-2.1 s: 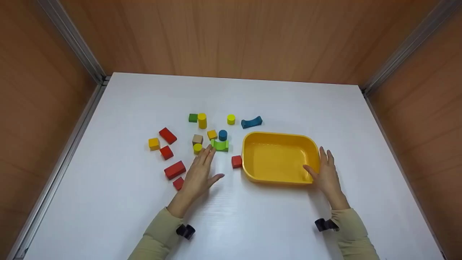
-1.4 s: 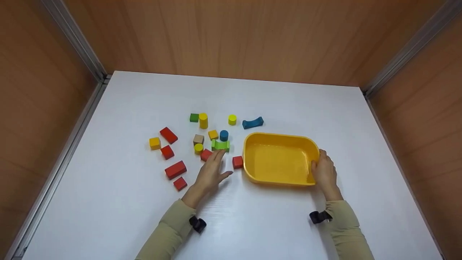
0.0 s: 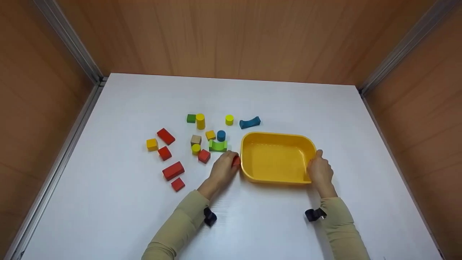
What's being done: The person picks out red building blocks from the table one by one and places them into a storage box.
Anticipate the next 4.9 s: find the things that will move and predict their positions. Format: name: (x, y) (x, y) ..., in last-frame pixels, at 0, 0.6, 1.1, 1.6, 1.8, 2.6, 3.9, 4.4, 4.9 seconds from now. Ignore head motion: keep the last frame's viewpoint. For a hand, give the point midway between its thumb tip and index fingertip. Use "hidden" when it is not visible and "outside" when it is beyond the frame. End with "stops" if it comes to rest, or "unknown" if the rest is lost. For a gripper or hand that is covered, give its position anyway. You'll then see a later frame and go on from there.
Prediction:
red cube block: (236, 161) (231, 160) (234, 156) (249, 160) (255, 161) hidden hidden (257, 167) (257, 167)
left hand: (236, 160) (229, 160) (234, 156) (250, 160) (255, 162) (259, 167) (259, 163) (256, 156) (236, 156)

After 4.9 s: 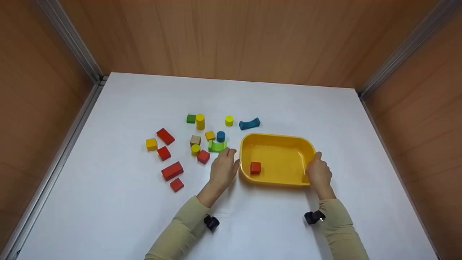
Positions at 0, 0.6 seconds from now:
left hand: (235, 157) (212, 157)

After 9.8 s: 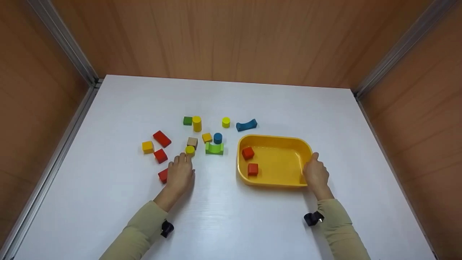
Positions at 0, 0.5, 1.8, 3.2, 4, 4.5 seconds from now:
long red rectangular block: (165, 175) hidden (174, 169) (204, 159) (229, 149) (246, 146)
left hand: (189, 165) (179, 168) (173, 171) (203, 160) (229, 150) (244, 147)

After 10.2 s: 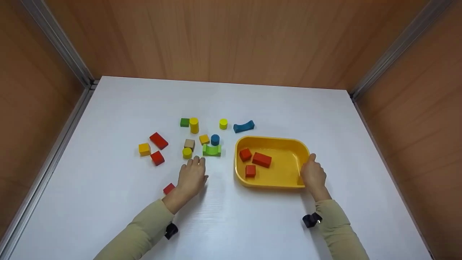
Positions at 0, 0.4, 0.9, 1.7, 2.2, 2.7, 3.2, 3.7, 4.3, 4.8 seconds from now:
red cube block: (169, 189) hidden hidden hidden (180, 191) (193, 186) (207, 181) (228, 174) (253, 169) (269, 167)
left hand: (202, 170) (188, 179) (179, 186) (173, 188) (180, 188) (193, 185) (208, 180) (229, 174) (254, 167) (268, 167)

